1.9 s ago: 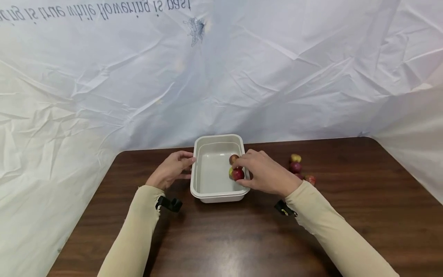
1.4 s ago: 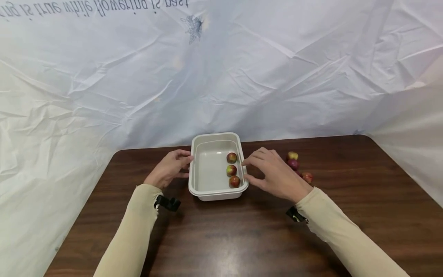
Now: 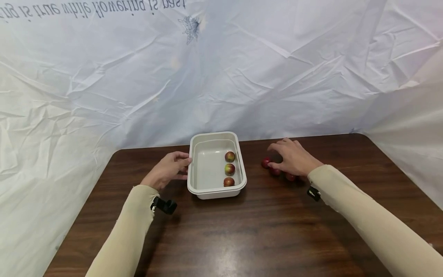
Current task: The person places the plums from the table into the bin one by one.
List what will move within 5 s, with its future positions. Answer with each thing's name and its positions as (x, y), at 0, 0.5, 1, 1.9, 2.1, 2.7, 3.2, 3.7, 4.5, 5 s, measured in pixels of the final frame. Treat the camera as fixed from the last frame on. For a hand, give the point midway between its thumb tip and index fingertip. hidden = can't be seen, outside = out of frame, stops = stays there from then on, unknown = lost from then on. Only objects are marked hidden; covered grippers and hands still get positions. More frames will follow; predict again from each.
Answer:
red plum: (266, 163) (265, 163) (266, 163) (267, 154) (265, 153) (259, 151) (252, 152) (244, 155) (231, 165) (230, 163)
right hand: (271, 159) (267, 162) (267, 162) (267, 158) (265, 156) (258, 154) (251, 155) (243, 158) (230, 166) (233, 167)

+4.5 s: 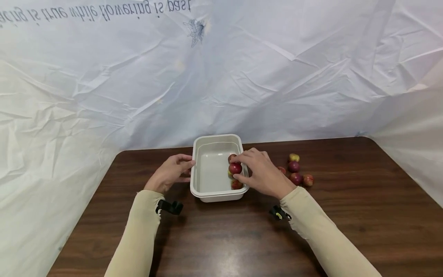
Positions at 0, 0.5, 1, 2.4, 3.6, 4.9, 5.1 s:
red plum: (235, 168) (234, 166) (218, 158) stops
yellow and red plum: (294, 158) (294, 158) (294, 158) (294, 158) (293, 156) (290, 146) (288, 145)
right hand: (233, 169) (236, 170) (253, 154) (291, 147) (292, 157) (287, 146) (285, 144)

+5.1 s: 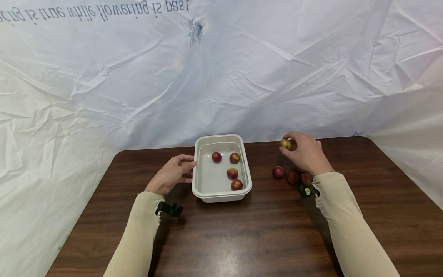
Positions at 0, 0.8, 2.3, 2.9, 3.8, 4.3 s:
yellow and red plum: (286, 145) (275, 143) (247, 160) (240, 167) (236, 182) (236, 182)
right hand: (284, 144) (273, 143) (243, 162) (237, 170) (241, 168) (255, 156)

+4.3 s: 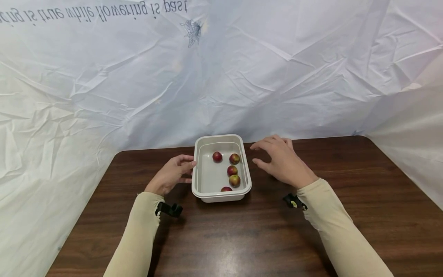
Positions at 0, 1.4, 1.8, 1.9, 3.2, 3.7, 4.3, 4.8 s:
red plum: (277, 172) (277, 172) (277, 172) (277, 172) (277, 163) (274, 159) (267, 155) (263, 153)
right hand: (254, 155) (275, 161) (275, 169) (275, 171) (275, 166) (272, 161) (266, 157) (261, 155)

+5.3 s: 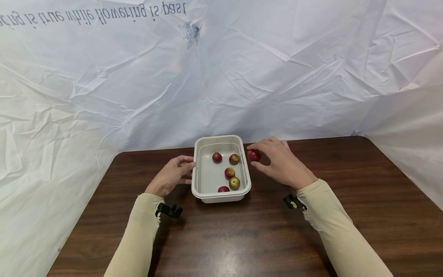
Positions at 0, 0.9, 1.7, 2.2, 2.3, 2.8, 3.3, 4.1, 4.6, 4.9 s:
red plum: (254, 155) (240, 162) (236, 174) stops
right hand: (252, 157) (237, 165) (239, 167) (254, 154) (257, 152) (270, 150) (283, 151) (297, 159) (299, 167) (299, 169)

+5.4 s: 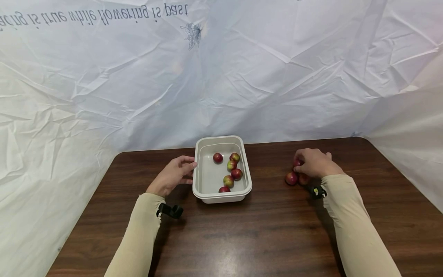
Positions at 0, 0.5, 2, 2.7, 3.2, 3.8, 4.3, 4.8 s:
purple-red plum: (298, 165) (295, 158) (269, 151) (253, 158) (241, 164) (236, 186) stops
right hand: (298, 168) (292, 161) (266, 153) (250, 158) (238, 166) (238, 173) (250, 162) (259, 164)

